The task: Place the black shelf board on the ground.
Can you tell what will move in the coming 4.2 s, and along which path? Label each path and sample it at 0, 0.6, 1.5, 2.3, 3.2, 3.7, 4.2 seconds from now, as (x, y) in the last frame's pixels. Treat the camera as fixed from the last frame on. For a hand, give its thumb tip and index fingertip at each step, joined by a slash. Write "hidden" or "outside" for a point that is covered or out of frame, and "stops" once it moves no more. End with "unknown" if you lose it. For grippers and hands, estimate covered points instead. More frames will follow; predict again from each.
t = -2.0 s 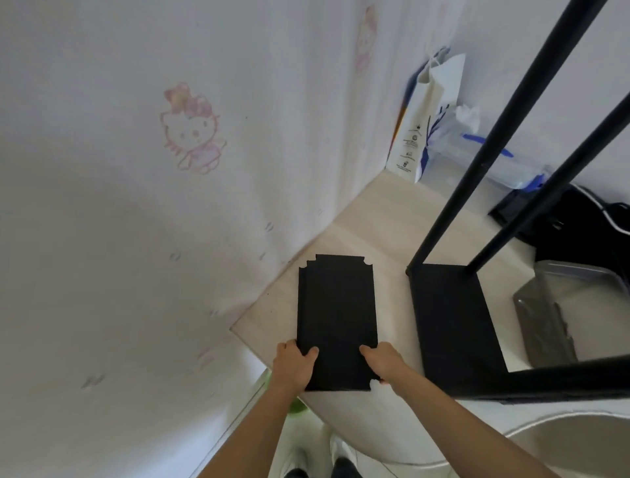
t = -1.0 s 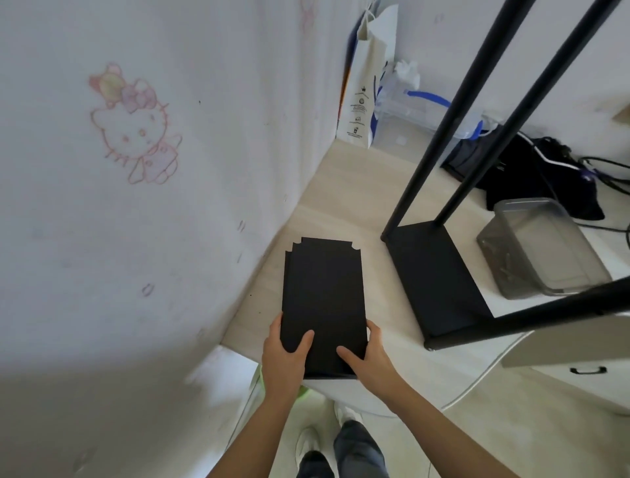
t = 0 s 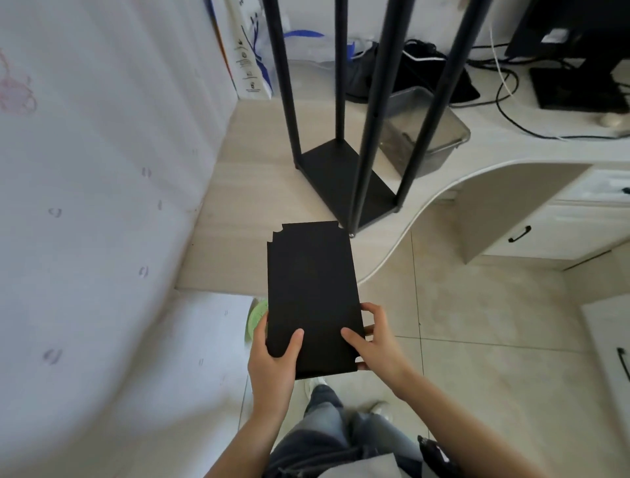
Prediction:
stack of black shelf boards: (312, 298) (462, 343) outside outside (534, 416) (524, 415) (523, 417)
left hand: (299, 328)/(274, 310) (425, 368)/(399, 334) (619, 370)/(607, 347) (617, 432)/(603, 420) (508, 414)/(504, 396) (492, 419)/(493, 395) (487, 411)/(488, 399)
right hand: (342, 328)/(355, 306) (473, 389)/(485, 371) outside outside (517, 441)/(524, 440) (508, 443)/(517, 442) (510, 446)/(520, 452)

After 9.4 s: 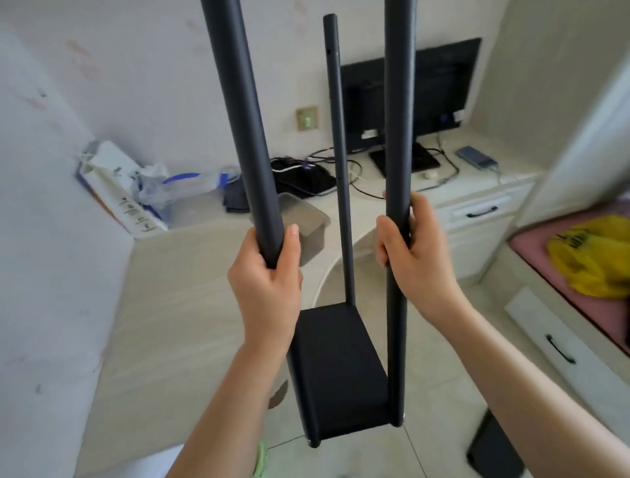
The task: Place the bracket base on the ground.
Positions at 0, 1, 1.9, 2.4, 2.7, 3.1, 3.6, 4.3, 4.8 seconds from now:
black four-post rack frame: (345, 369) outside outside outside outside outside outside outside outside
left hand: (292, 226)/(285, 256) outside outside outside outside outside outside outside outside
right hand: (381, 217)/(385, 205) outside outside outside outside outside outside outside outside

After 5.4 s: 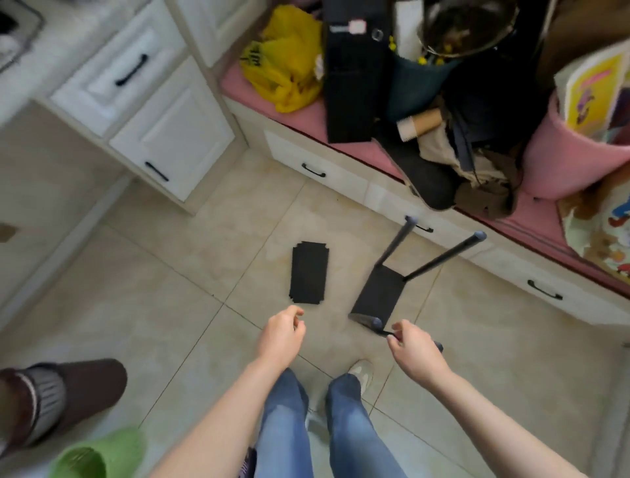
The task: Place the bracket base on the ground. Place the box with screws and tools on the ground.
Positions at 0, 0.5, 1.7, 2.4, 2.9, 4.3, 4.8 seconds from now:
translucent gray box of screws and tools: hidden outside outside outside outside (22, 176) (145, 166)
left hand: (298, 321)/(301, 313) (109, 333)/(117, 325) outside outside outside outside (82, 148)/(71, 146)
right hand: (391, 335)/(394, 328) (214, 296)/(222, 286) outside outside outside (46, 131)/(61, 130) (185, 145)/(198, 138)

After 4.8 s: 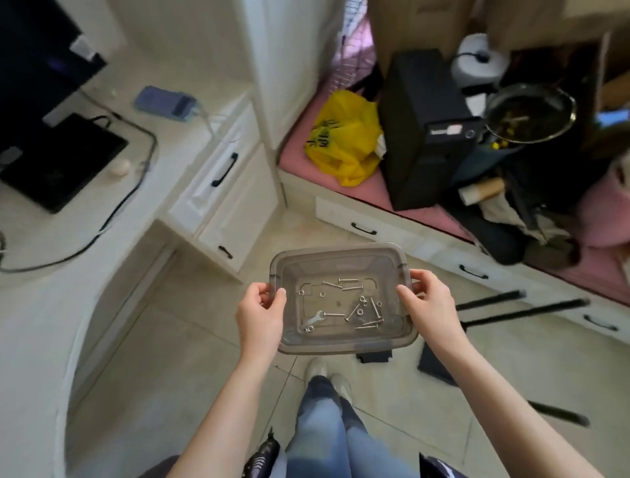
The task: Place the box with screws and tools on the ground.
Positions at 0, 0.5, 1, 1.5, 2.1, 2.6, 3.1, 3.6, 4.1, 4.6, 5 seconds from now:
translucent gray box of screws and tools: (342, 300) (426, 307) (598, 378) outside outside outside (579, 419) (532, 410) (525, 413) (524, 412) (527, 408)
left hand: (280, 289)/(277, 292) (366, 273)/(364, 274) (515, 326)/(515, 330) outside outside outside (546, 414)/(541, 411) (510, 411)/(510, 421) (505, 418)/(501, 425) (501, 403)/(500, 395) (502, 397)/(500, 396)
right hand: (400, 285)/(402, 273) (484, 325)/(486, 315) outside outside outside outside (609, 428)/(606, 418) (556, 404)/(552, 394) (547, 400)/(545, 390) (536, 430)/(537, 428) (541, 426)/(540, 420)

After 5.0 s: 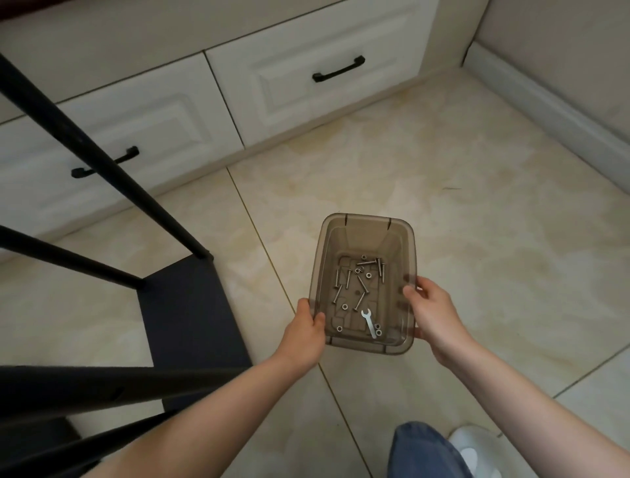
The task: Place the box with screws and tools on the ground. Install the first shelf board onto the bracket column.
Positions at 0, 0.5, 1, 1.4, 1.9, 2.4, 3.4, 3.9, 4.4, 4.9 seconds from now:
black four-post rack frame: (192, 323) (192, 323) (192, 323) (192, 323) (197, 331) (196, 334) (204, 355) (198, 347) (193, 350) (177, 354)
left hand: (319, 309)/(320, 309) (309, 312)/(293, 299) (205, 434)/(210, 397) outside/(67, 477) outside outside outside outside outside outside
right hand: (408, 287)/(397, 280) (413, 279)/(423, 267) (260, 297)/(250, 272) (124, 402)/(89, 356) (58, 391)/(32, 381) outside outside (125, 226)/(178, 255) (119, 204)/(102, 133) (49, 274)/outside

